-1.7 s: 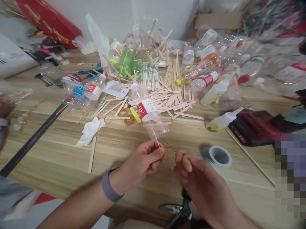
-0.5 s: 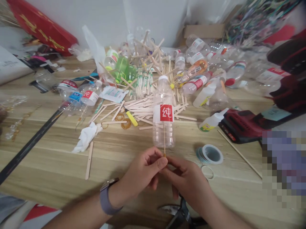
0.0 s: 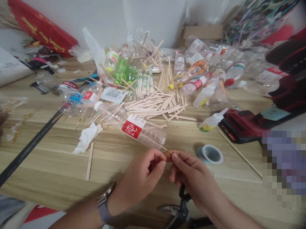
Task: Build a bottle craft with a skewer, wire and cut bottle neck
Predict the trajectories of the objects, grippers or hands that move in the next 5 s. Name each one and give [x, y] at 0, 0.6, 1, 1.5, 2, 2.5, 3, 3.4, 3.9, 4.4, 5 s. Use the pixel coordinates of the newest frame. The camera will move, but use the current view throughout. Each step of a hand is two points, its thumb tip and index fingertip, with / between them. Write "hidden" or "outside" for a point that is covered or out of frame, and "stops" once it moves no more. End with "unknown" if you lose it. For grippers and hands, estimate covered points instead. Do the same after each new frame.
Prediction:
clear bottle with red-white label and skewer: [134, 127] [158, 105] [145, 125] [150, 119] [154, 122] [149, 119] [165, 124] [169, 124] [170, 124] [182, 123] [176, 115]
short piece of thin wire: hidden [156, 137] hidden hidden hidden hidden hidden hidden hidden hidden [162, 153]
left hand: [163, 160]/[165, 162] [153, 151]/[163, 149] [163, 160]/[163, 167] [168, 162]/[162, 166] [171, 165]/[162, 167] [168, 157]/[161, 163] [172, 166]/[163, 171] [172, 165]/[166, 172] [169, 163]/[166, 173] [169, 172]/[166, 174] [156, 155]/[162, 156]
right hand: [170, 153]/[166, 160] [178, 157]/[178, 162] [165, 161]/[165, 168] [164, 166]/[161, 172] [164, 162]/[166, 170] [168, 165]/[170, 180] [170, 170]/[188, 189] [163, 170]/[166, 176] [165, 160]/[163, 163] [166, 151]/[170, 162] [165, 157]/[167, 166]

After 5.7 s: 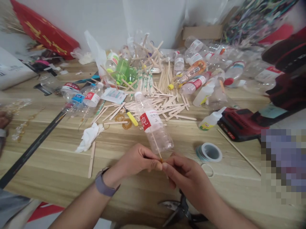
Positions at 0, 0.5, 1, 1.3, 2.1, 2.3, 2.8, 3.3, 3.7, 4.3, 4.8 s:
clear bottle with red-white label and skewer: [153, 125] [158, 119] [155, 119] [155, 118] [158, 118] [159, 119] [157, 116] [157, 118] [156, 118] [154, 117] [148, 120]
left hand: [167, 167]/[160, 174] [167, 158]/[157, 159] [169, 157]/[159, 160] [167, 154]/[158, 160] [168, 155]/[160, 159] [170, 159]/[161, 162] [169, 157]/[169, 165] [166, 165]/[161, 167] [162, 152]/[153, 161] [152, 155]/[159, 158] [154, 162]/[157, 169]
right hand: [160, 163]/[167, 179] [163, 156]/[160, 160] [162, 162]/[167, 171] [159, 169]/[167, 179] [165, 166]/[177, 185] [161, 171]/[182, 187] [163, 158]/[174, 173] [168, 155]/[175, 167] [165, 160]/[170, 173] [165, 160]/[170, 171] [158, 167]/[167, 181]

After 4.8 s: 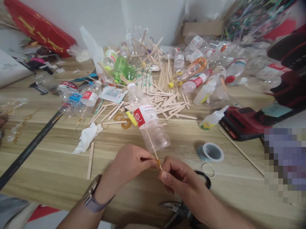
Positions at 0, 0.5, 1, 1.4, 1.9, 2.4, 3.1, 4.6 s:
clear bottle with red-white label and skewer: [148, 120] [150, 111] [148, 117] [146, 115] [153, 116] [154, 119] [154, 119] [151, 121]
short piece of thin wire: hidden hidden hidden hidden [183, 150] [172, 151] [174, 156] hidden
left hand: [154, 163]/[157, 170] [173, 167]/[168, 168] [172, 159]/[167, 163] [172, 159]/[166, 162] [169, 156]/[162, 161] [166, 153]/[164, 161] [160, 151]/[166, 161] [163, 151]/[168, 160]
right hand: [159, 169]/[167, 183] [163, 162]/[164, 175] [169, 163]/[170, 170] [166, 162]/[170, 171] [172, 151]/[177, 162] [166, 153]/[166, 157] [152, 171]/[163, 191] [161, 164]/[159, 183]

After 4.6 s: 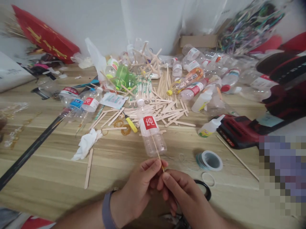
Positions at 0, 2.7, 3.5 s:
clear bottle with red-white label and skewer: [151, 128] [127, 131] [103, 140]
left hand: [162, 160]/[167, 168] [123, 116]/[132, 119] [85, 125]/[111, 114]
right hand: [161, 173]/[158, 192] [198, 163]/[192, 183] unknown

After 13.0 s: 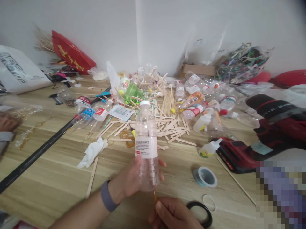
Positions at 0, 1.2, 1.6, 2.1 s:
clear bottle with red-white label and skewer: [146, 148] [153, 158] [150, 153] [132, 133]
short piece of thin wire: hidden [180, 165] [191, 161] [230, 151]
left hand: [139, 155]/[159, 155] [143, 156]/[161, 167] [139, 152]/[155, 160] [127, 136]/[138, 141]
right hand: [153, 198]/[151, 226] [188, 167]/[180, 169] [198, 164]/[191, 166] [243, 155]/[238, 157]

